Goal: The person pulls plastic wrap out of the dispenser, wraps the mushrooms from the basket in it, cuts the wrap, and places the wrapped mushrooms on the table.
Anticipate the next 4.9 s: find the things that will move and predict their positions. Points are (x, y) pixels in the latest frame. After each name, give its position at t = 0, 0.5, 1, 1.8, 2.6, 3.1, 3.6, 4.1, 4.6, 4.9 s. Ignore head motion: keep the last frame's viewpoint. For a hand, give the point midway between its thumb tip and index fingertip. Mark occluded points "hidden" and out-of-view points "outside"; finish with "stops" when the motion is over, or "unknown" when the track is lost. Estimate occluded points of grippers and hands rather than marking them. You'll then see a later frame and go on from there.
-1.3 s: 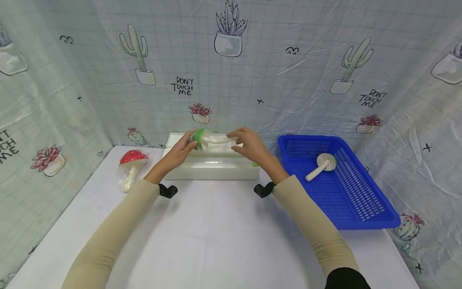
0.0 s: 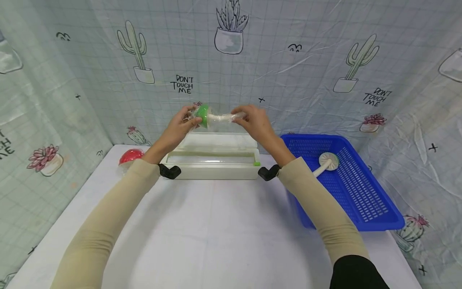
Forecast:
green-capped toy mushroom: (214, 117) (215, 114) (212, 111) (212, 100) (211, 126) (207, 194) (216, 205) stops
sheet of clear plastic wrap: (218, 126) (219, 122) (217, 119) (218, 110) (219, 130) (213, 189) (219, 197) stops
left hand: (198, 113) (200, 107) (201, 109) (198, 90) (193, 116) (188, 190) (193, 201) (190, 205) (193, 198) (198, 196)
right hand: (230, 117) (231, 111) (230, 103) (231, 93) (236, 118) (232, 196) (242, 211) (237, 215) stops

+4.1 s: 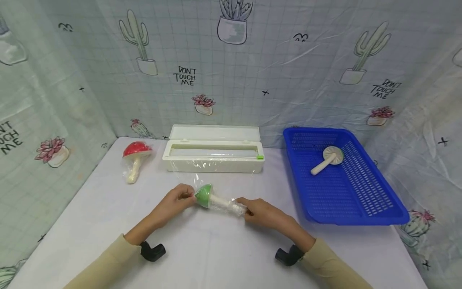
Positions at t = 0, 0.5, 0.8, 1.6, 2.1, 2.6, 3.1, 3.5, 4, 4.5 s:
green-capped toy mushroom: (216, 200) (217, 202) (216, 201) (217, 191) (215, 185) (219, 171) (223, 155) (221, 157) (222, 167) (218, 183)
sheet of clear plastic wrap: (219, 193) (220, 193) (222, 191) (220, 185) (221, 180) (224, 170) (229, 155) (227, 158) (227, 164) (224, 177)
left hand: (194, 199) (196, 191) (201, 189) (208, 190) (207, 181) (198, 169) (200, 154) (206, 161) (209, 167) (208, 184)
right hand: (240, 209) (240, 212) (239, 212) (236, 192) (235, 187) (238, 175) (241, 159) (236, 163) (242, 173) (238, 186)

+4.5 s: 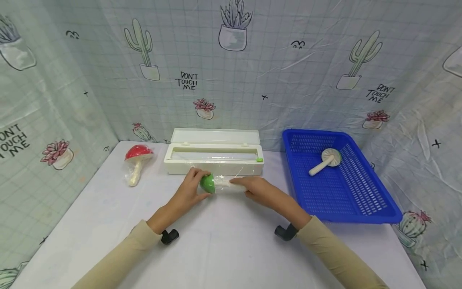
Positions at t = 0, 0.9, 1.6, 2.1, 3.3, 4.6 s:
small green slide cutter: (259, 160) (259, 160) (259, 160) (258, 161) hidden (171, 159)
left hand: (209, 186) (182, 153) (178, 156) (178, 156) (180, 160) (172, 159)
right hand: (238, 187) (239, 194) (258, 166) (256, 162) (168, 160) (171, 158)

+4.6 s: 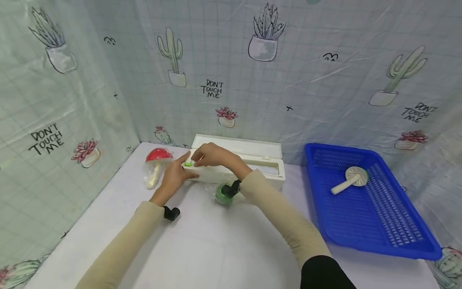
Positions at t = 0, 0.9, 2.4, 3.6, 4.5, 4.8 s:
green-capped toy mushroom: (230, 196) (227, 194) (235, 194) (234, 199) (235, 192) (237, 189)
sheet of clear plastic wrap: (212, 188) (209, 187) (234, 186) (238, 194) (233, 191) (236, 189)
left hand: (191, 164) (188, 174) (222, 195) (223, 194) (222, 187) (228, 184)
right hand: (191, 164) (220, 194) (234, 178) (249, 183) (235, 206) (236, 198)

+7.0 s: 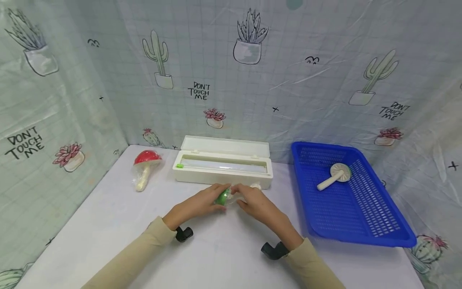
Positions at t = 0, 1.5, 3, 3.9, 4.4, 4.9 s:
green-capped toy mushroom: (231, 196) (230, 193) (202, 195) (175, 189) (167, 184) (162, 181)
sheet of clear plastic wrap: (232, 196) (231, 193) (204, 195) (177, 189) (168, 185) (163, 183)
left hand: (226, 197) (217, 187) (181, 191) (158, 179) (159, 172) (161, 172)
right hand: (234, 197) (243, 196) (215, 201) (181, 205) (164, 206) (151, 205)

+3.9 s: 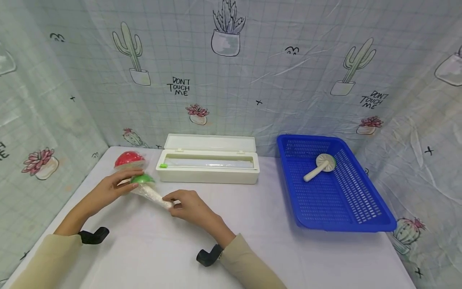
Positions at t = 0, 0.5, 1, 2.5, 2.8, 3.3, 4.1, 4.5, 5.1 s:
green-capped toy mushroom: (150, 190) (142, 185) (138, 183) (137, 199) stops
sheet of clear plastic wrap: (150, 190) (142, 186) (138, 184) (136, 202) stops
left hand: (139, 180) (140, 173) (143, 173) (153, 166) (164, 167) (183, 164) (187, 163) stops
right hand: (164, 206) (146, 208) (133, 208) (182, 196) (199, 187) (218, 167) (236, 163) (236, 164) (237, 158)

